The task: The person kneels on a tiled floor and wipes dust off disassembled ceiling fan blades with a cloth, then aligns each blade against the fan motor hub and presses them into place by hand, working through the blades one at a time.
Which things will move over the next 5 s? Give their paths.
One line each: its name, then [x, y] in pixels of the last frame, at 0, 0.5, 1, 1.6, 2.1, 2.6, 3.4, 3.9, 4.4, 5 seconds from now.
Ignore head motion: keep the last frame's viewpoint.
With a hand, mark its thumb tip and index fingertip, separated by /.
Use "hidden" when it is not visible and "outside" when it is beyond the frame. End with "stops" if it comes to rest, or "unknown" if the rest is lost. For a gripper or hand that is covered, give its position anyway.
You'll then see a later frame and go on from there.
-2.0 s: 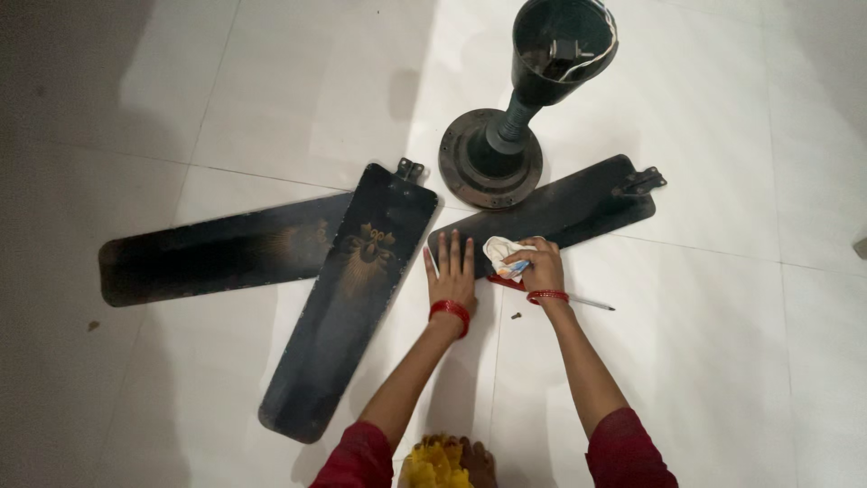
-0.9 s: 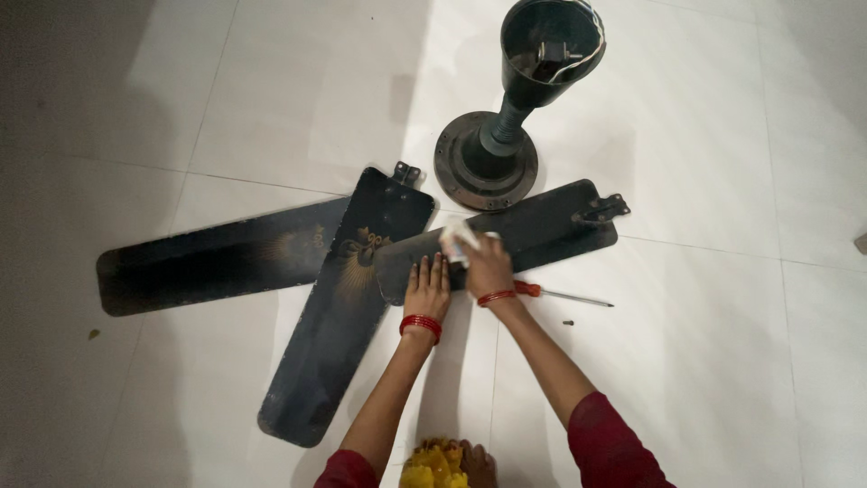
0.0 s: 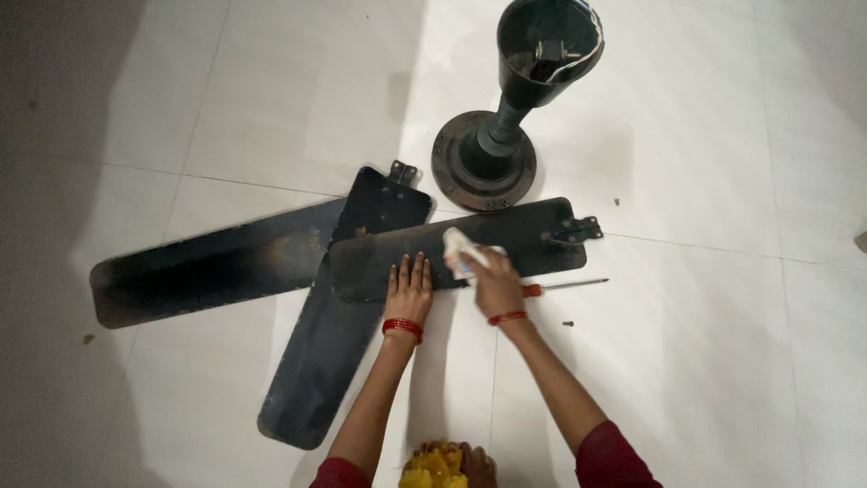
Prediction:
white cleaning cloth: [462, 252] [464, 246] [539, 209] [480, 254] [574, 223] [519, 220] [558, 236] [552, 241] [541, 228] [525, 224]
left hand: [417, 290]/[424, 259] [442, 292]/[455, 267] [438, 301]/[453, 268] [438, 297]/[458, 271] [433, 299]/[461, 274] [437, 298]/[460, 274] [434, 296]/[462, 270] [433, 292]/[453, 269] [440, 292]/[455, 272] [433, 298]/[458, 276]
right hand: [484, 276]/[462, 252] [481, 271]/[464, 249] [536, 231]/[540, 204] [496, 287]/[480, 257] [561, 252]/[566, 218] [542, 245]/[524, 218] [546, 269]/[556, 235] [533, 264]/[546, 234] [541, 261]/[545, 225] [527, 258]/[526, 225]

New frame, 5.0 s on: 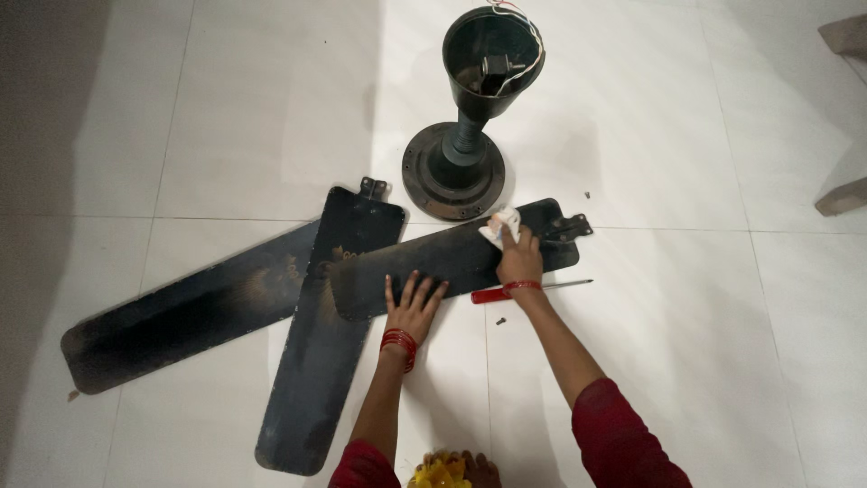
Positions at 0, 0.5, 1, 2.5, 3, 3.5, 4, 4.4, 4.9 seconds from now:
white cleaning cloth: [503, 226] [439, 244] [491, 234] [483, 233] [460, 238] [435, 249] [457, 240] [387, 258] [447, 245]
black fan blade: [452, 260] [455, 257] [459, 257] [482, 251] [484, 250] [495, 245] stops
left hand: [422, 309]/[444, 284] [420, 305]/[442, 284] [427, 304]/[441, 284] [439, 310]/[440, 285] [434, 308]/[426, 283] [438, 313]/[442, 289] [432, 310]/[434, 289] [429, 311]/[431, 297] [432, 312]/[431, 300]
right hand: [508, 259]/[504, 227] [458, 270]/[439, 243] [500, 266]/[492, 236] [493, 269]/[485, 237] [476, 266]/[462, 234] [452, 277]/[438, 249] [471, 269]/[460, 235] [415, 274]/[386, 264] [479, 262]/[448, 252]

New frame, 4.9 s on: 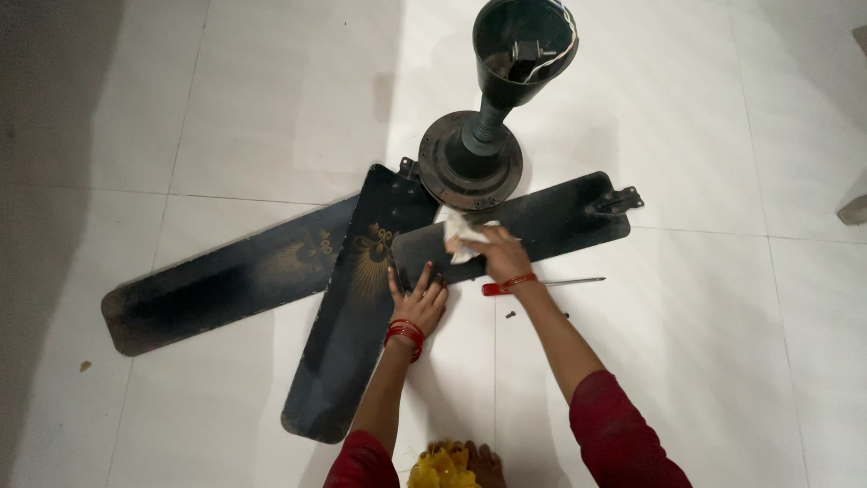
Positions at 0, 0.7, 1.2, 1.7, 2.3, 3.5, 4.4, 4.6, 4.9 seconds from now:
white cleaning cloth: [461, 236] [403, 246] [466, 265] [454, 263] [411, 248] [494, 235] [511, 223] [490, 237] [468, 256]
black fan blade: [512, 232] [513, 228] [517, 228] [515, 227] [514, 225] [503, 235] [492, 239] [489, 243] [483, 248]
left hand: [442, 302]/[442, 290] [445, 302]/[445, 292] [445, 305]/[452, 284] [443, 306]/[449, 287] [442, 302]/[441, 283] [443, 299]/[446, 275] [445, 301]/[451, 275] [446, 301]/[447, 278] [446, 302]/[455, 277]
right hand: [492, 254]/[461, 243] [429, 263]/[403, 253] [484, 273]/[475, 271] [463, 273]/[456, 267] [437, 263]/[410, 258] [505, 259]/[485, 236] [519, 252]/[506, 220] [501, 266]/[485, 240] [485, 283]/[465, 258]

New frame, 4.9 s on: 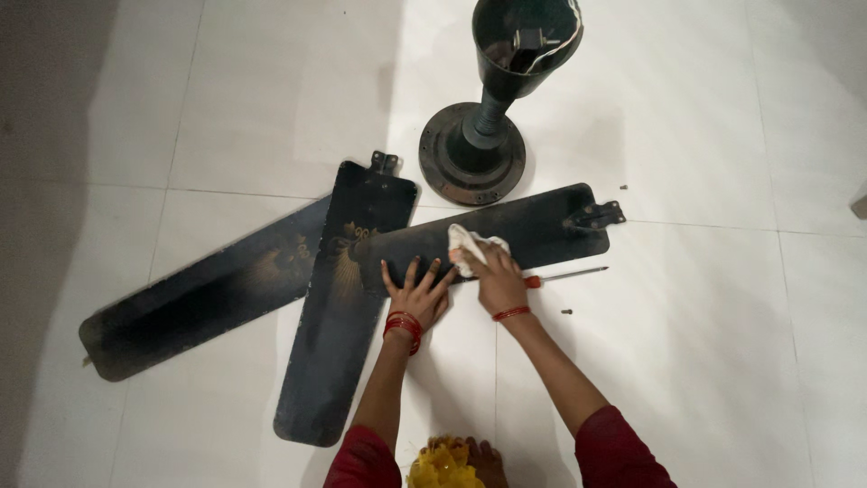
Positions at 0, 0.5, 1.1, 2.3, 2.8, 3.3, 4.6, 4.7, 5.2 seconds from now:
white cleaning cloth: [469, 248] [503, 237] [514, 230] [519, 219] [473, 230] [563, 199] [560, 227] [547, 228] [548, 225]
black fan blade: [484, 240] [480, 242] [471, 242] [462, 246] stops
right hand: [485, 276]/[465, 251] [507, 270]/[499, 240] [516, 259]/[507, 231] [533, 231]/[519, 218] [480, 255]/[465, 227] [577, 236]/[560, 195] [550, 263]/[563, 219] [537, 274]/[542, 225] [549, 256]/[553, 217]

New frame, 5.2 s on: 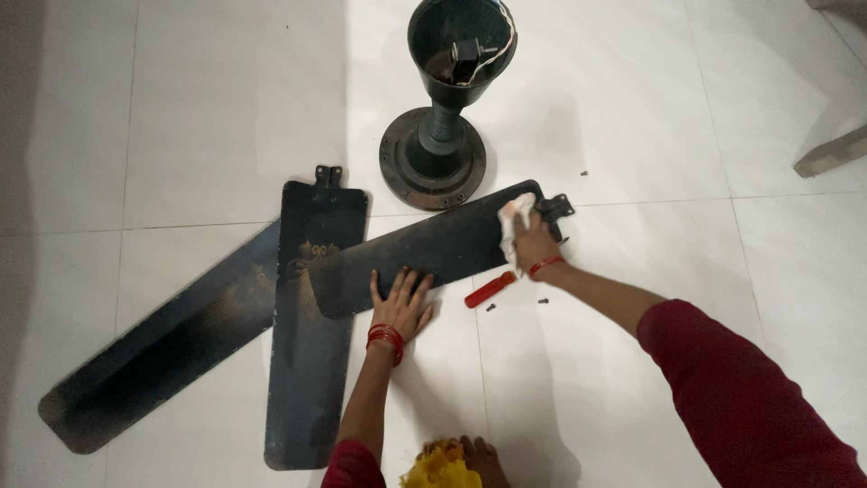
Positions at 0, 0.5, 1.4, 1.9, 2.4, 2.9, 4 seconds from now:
white cleaning cloth: [516, 222] [501, 230] [463, 234] [481, 222] [435, 242] [458, 231] [373, 260]
black fan blade: [433, 249] [437, 248] [442, 244] [455, 239] [464, 234] [464, 235] [472, 228]
left hand: [432, 306]/[430, 276] [434, 307]/[431, 279] [429, 305]/[422, 278] [430, 305]/[423, 277] [432, 308]/[428, 274] [426, 306]/[419, 282] [419, 294]/[408, 269]
right hand: [520, 252]/[520, 214] [500, 246]/[505, 212] [471, 270]/[461, 232] [492, 242]/[478, 208] [459, 268]/[432, 240] [464, 260]/[455, 221] [405, 281]/[393, 280]

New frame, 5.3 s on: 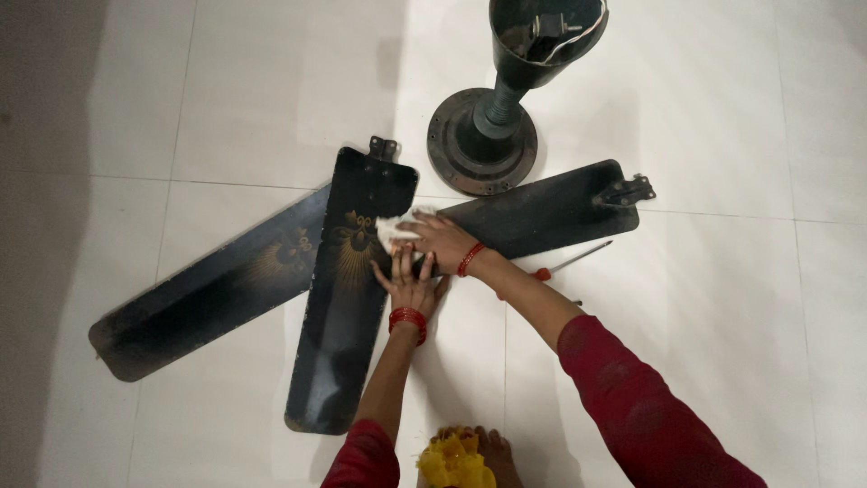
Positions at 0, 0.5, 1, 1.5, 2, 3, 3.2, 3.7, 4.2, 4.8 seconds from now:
white cleaning cloth: [400, 232] [460, 253] [481, 242] [483, 237] [497, 227] [431, 249] [459, 214] [446, 259] [424, 251] [502, 200]
black fan blade: [515, 220] [512, 221] [510, 223] [515, 219] [531, 211] [503, 203] stops
left hand: [450, 278]/[432, 254] [444, 278]/[442, 250] [447, 281]/[442, 251] [435, 278]/[414, 246] [436, 271]/[432, 254] [377, 249]/[403, 274] [375, 257]/[411, 254] [384, 251]/[413, 250] [385, 252]/[406, 247] [445, 260]/[397, 234]
right hand: [421, 259]/[401, 244] [484, 265]/[454, 271] [492, 269]/[475, 245] [484, 252]/[477, 233] [497, 242]/[491, 231] [437, 271]/[419, 253] [454, 240]/[442, 214] [459, 276]/[440, 268] [434, 274]/[410, 258] [494, 229]/[495, 194]

